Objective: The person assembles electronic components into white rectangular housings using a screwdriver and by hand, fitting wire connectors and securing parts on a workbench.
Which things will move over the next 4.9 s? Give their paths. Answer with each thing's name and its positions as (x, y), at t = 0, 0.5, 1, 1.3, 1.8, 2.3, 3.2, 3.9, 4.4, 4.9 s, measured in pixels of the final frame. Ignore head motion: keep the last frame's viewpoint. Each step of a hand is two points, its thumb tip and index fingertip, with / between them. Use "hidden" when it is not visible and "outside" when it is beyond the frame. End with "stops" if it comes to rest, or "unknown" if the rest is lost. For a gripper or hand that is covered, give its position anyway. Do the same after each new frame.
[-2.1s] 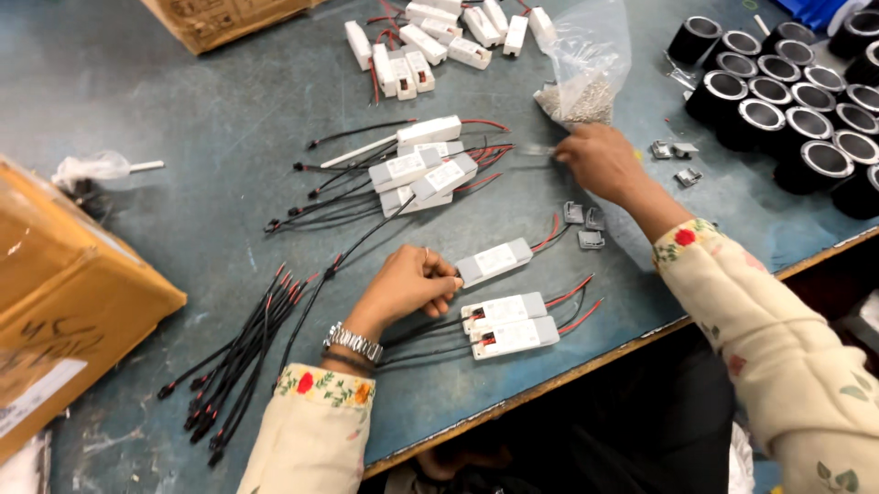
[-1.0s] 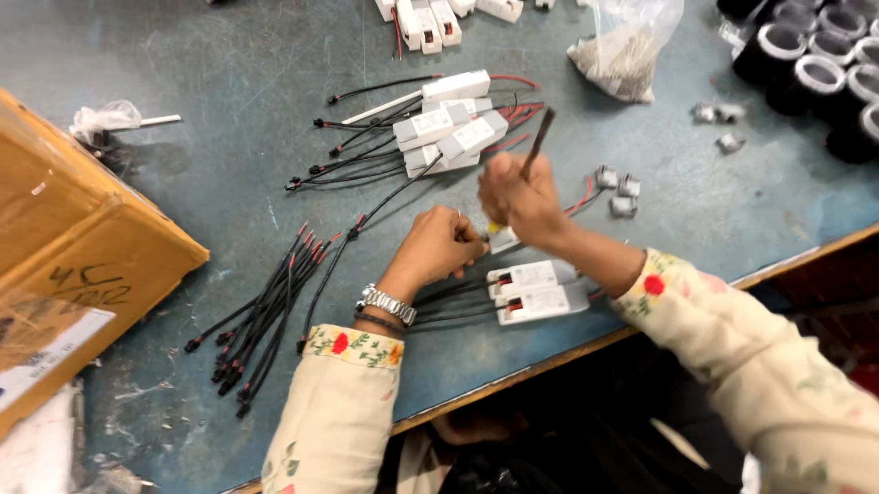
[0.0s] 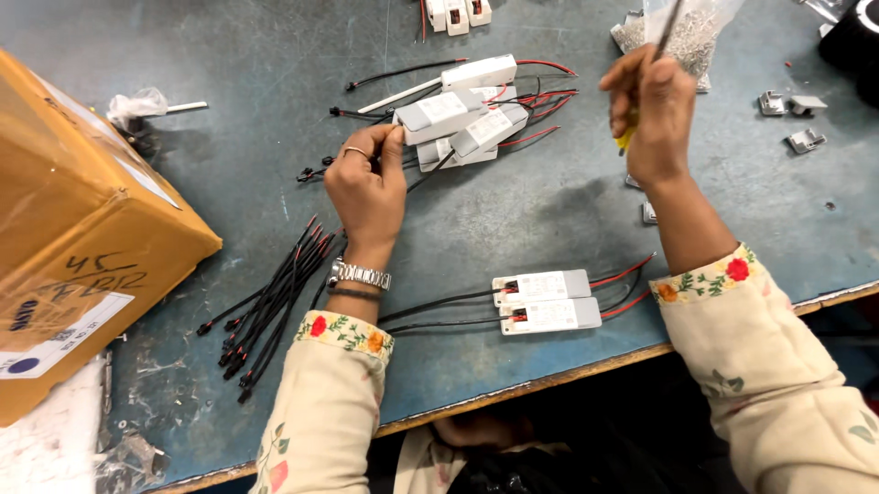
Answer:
yellow-handled screwdriver: (654, 66) (581, 116) (567, 165) (557, 147) stops
white LED driver with wires: (439, 113) (428, 102) (375, 77) stops
white LED driver with wires: (549, 317) (549, 317) (558, 327) (555, 317) (522, 245) (514, 244) (546, 272) (544, 270) (541, 274) (551, 279)
white LED driver with wires: (541, 287) (541, 287) (553, 297) (551, 289) (512, 223) (505, 217) stops
small grey end cap: (661, 180) (661, 180) (661, 180) (661, 180) (661, 180) (674, 169) (615, 276) (510, 275) (513, 280) (520, 285)
left hand: (398, 130)/(393, 132) (401, 122)/(397, 126) (538, 357)/(522, 283) (567, 359)/(580, 312) (526, 271)/(527, 223) (486, 254)/(480, 233) (498, 311)/(484, 275) (493, 295)/(485, 286) (501, 289)/(487, 274) (520, 282)/(498, 282)
right hand: (670, 69)/(613, 92) (575, 108)/(566, 116) (556, 152)/(549, 130) (671, 115)/(665, 97) (643, 200)/(655, 166) (650, 190)/(665, 156) (622, 305)/(604, 287) (524, 293)/(501, 262) (528, 298)/(509, 274) (526, 301)/(515, 280)

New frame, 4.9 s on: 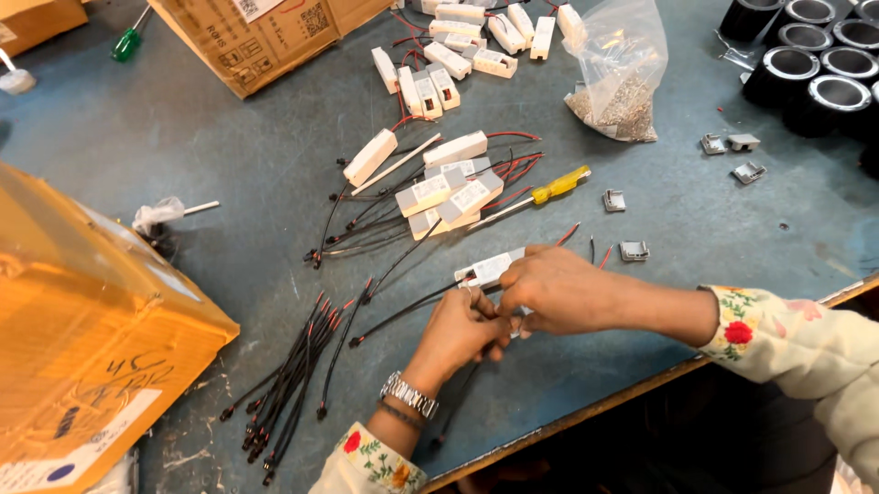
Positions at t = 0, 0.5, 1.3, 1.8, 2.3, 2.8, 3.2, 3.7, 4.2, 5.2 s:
yellow-handled screwdriver: (533, 199) (533, 199) (539, 196) (684, 203) (593, 259) (610, 237) (659, 294) (551, 336) (546, 343) (546, 343)
white LED driver with wires: (544, 316) (540, 320) (543, 309) (549, 300) (547, 304) (546, 305) (535, 288) (340, 205) stops
white LED driver with wires: (493, 269) (493, 269) (493, 269) (493, 269) (493, 269) (493, 269) (493, 269) (493, 269) (503, 263) (511, 266)
small grey end cap: (633, 251) (633, 251) (633, 251) (633, 251) (633, 251) (633, 251) (633, 251) (633, 251) (638, 244) (533, 237)
left hand: (516, 321)/(496, 323) (514, 328)/(495, 321) (500, 338)/(494, 324) (503, 328)/(495, 321) (500, 333)/(496, 324) (497, 337)/(492, 328) (494, 304)/(494, 296) (450, 278)/(440, 268) (459, 289)/(458, 279) (478, 292)/(471, 282)
right hand: (524, 338)/(512, 320) (522, 337)/(509, 322) (537, 201)/(534, 193) (745, 174)/(663, 249) (562, 263)/(564, 298) (547, 251)/(554, 274) (640, 278)/(625, 312) (544, 348)/(527, 326) (639, 253)/(617, 232) (517, 256)/(494, 236)

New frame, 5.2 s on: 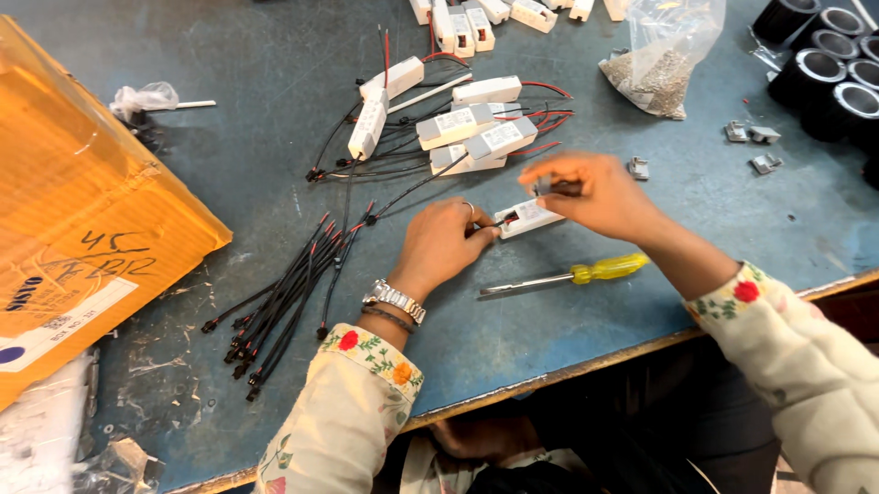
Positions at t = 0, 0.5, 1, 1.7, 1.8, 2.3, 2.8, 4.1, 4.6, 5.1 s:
yellow-handled screwdriver: (571, 276) (571, 276) (571, 276) (571, 276) (571, 276) (571, 276) (571, 276) (571, 276) (620, 289) (530, 167)
small grey end cap: (560, 187) (512, 210) (517, 213) (512, 219) (511, 219) (512, 219) (509, 220) (511, 222) stops
right hand: (540, 204)/(522, 180) (527, 229)/(500, 216) (535, 229)/(512, 215) (528, 236)/(506, 201) (522, 237)/(501, 203) (522, 235)/(503, 209) (521, 238)/(508, 210) (512, 243)/(489, 214) (590, 284)/(591, 272) (515, 133)/(518, 177)

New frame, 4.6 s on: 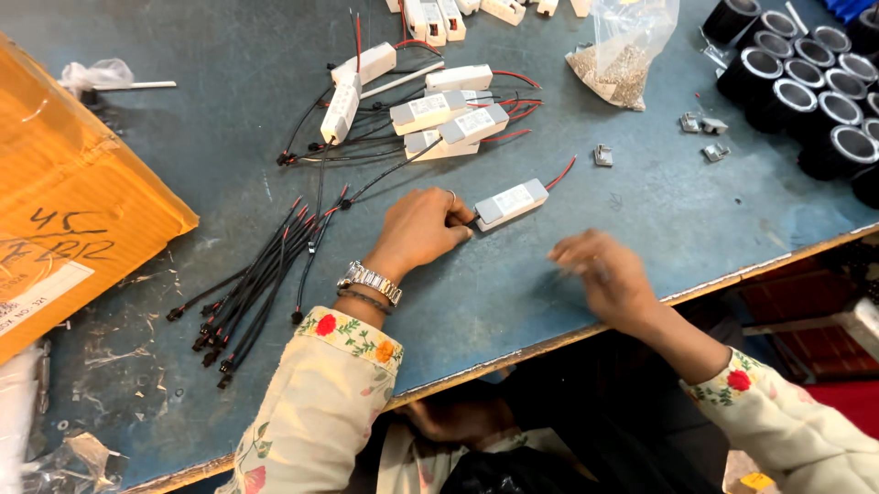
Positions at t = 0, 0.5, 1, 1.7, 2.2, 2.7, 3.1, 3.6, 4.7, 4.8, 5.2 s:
yellow-handled screwdriver: (593, 269) (507, 147) (511, 185) (513, 144) (588, 118) (585, 118) (559, 125) (554, 131) (590, 100) (596, 90) (587, 99)
white LED driver with wires: (341, 108) (341, 108) (341, 108) (341, 108) (341, 108) (341, 108) (341, 108) hidden hidden hidden (311, 53)
white LED driver with wires: (511, 204) (511, 203) (516, 197) (507, 206) (524, 202) (527, 178) (479, 177) (462, 187) (435, 197) (435, 192) (451, 172)
bunch of white LED drivers: (448, 114) (448, 114) (448, 114) (448, 114) (448, 114) (448, 114) (448, 114) (446, 121) (439, 122) (441, 116) (459, 97)
left hand: (467, 236)/(467, 222) (470, 229)/(459, 225) (470, 232)/(457, 225) (469, 239)/(457, 232) (527, 233)/(492, 179) (505, 202)/(494, 166) (413, 185)/(370, 99) (382, 139)/(385, 127) (369, 130)/(373, 121) (374, 114)/(382, 101) (392, 84)/(385, 93)
right hand: (565, 265)/(565, 254) (493, 113)/(495, 159) (497, 167)/(503, 206) (513, 105)/(506, 149) (566, 99)/(565, 108) (576, 101)/(555, 120) (548, 118)/(533, 135) (543, 124)/(539, 142) (583, 92)/(561, 116) (592, 79)/(566, 105) (585, 87)/(559, 110)

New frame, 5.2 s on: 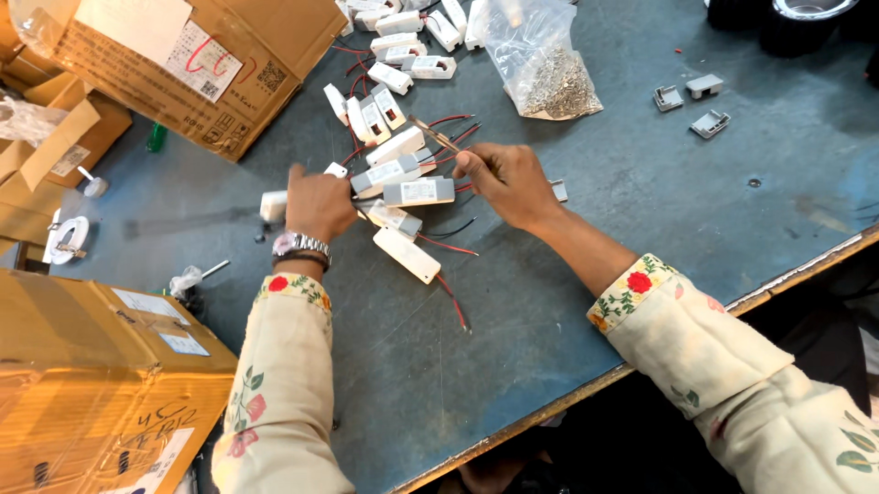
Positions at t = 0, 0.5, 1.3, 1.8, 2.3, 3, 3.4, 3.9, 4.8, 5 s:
yellow-handled screwdriver: (470, 162) (485, 156) (493, 159) (482, 161) (479, 161) (476, 168) (477, 174) (465, 189) stops
white LED driver with wires: (334, 173) (334, 173) (334, 173) (334, 173) (334, 173) (334, 173) (334, 173) (334, 173) (334, 173) (329, 196)
white LED driver with wires: (279, 206) (299, 247) (299, 247) (299, 247) (299, 247) (299, 247) (299, 247) (299, 247) (290, 218) (316, 185)
white LED driver with wires: (407, 255) (322, 223) (19, 314) outside outside outside outside outside stops
bunch of white LED drivers: (401, 178) (302, 156) outside outside outside outside outside outside stops
left hand: (340, 200)/(341, 206) (217, 143)/(219, 150) outside outside outside outside outside (336, 339)/(336, 324) (286, 245)/(277, 227) (304, 214)/(290, 190)
right hand: (458, 156)/(461, 174) (469, 150)/(470, 175) (479, 154)/(483, 170) (470, 160)/(477, 177) (466, 161)/(475, 176) (462, 168)/(470, 180) (465, 173)/(469, 188) (449, 188)/(454, 201) stops

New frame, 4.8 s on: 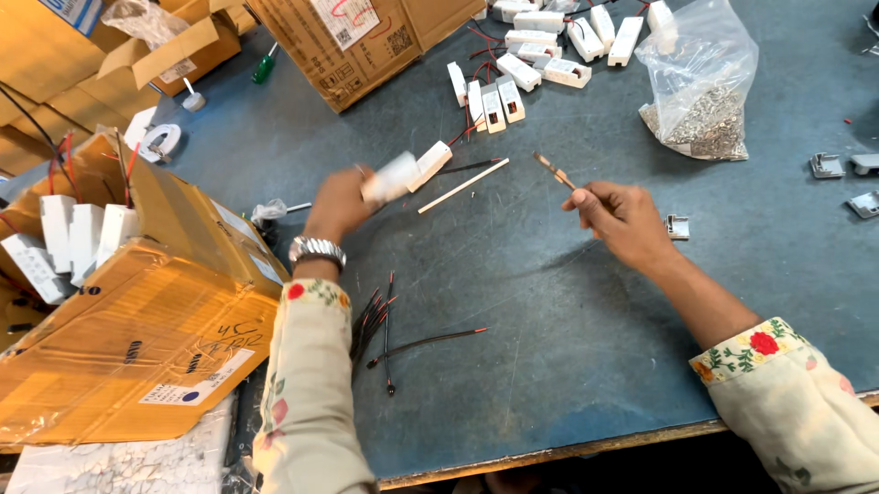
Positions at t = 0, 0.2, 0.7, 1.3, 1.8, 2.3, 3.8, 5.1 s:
yellow-handled screwdriver: (588, 200) (589, 197) (600, 195) (589, 206) (585, 202) (586, 208) (569, 249) (576, 235)
white LED driver with wires: (430, 163) (431, 166) (425, 136) hidden hidden hidden hidden hidden
white LED driver with wires: (390, 178) (421, 152) (424, 123) hidden hidden hidden hidden hidden
black connector cable: (460, 169) (460, 169) (460, 169) (460, 169) (460, 169) (438, 165) (404, 313) (404, 313)
left hand: (378, 203)/(373, 183) (400, 177)/(392, 149) (381, 130)/(390, 109) (98, 256)/(72, 254) (17, 264)/outside (422, 188)/(421, 180) (440, 409)/(392, 384) (452, 408)/(401, 364)
right hand: (576, 195)/(568, 210) (577, 192)/(570, 209) (586, 187)/(577, 206) (573, 199)/(566, 214) (573, 195)/(567, 210) (575, 203)/(569, 219) (570, 259)/(558, 238) (574, 271)/(571, 269)

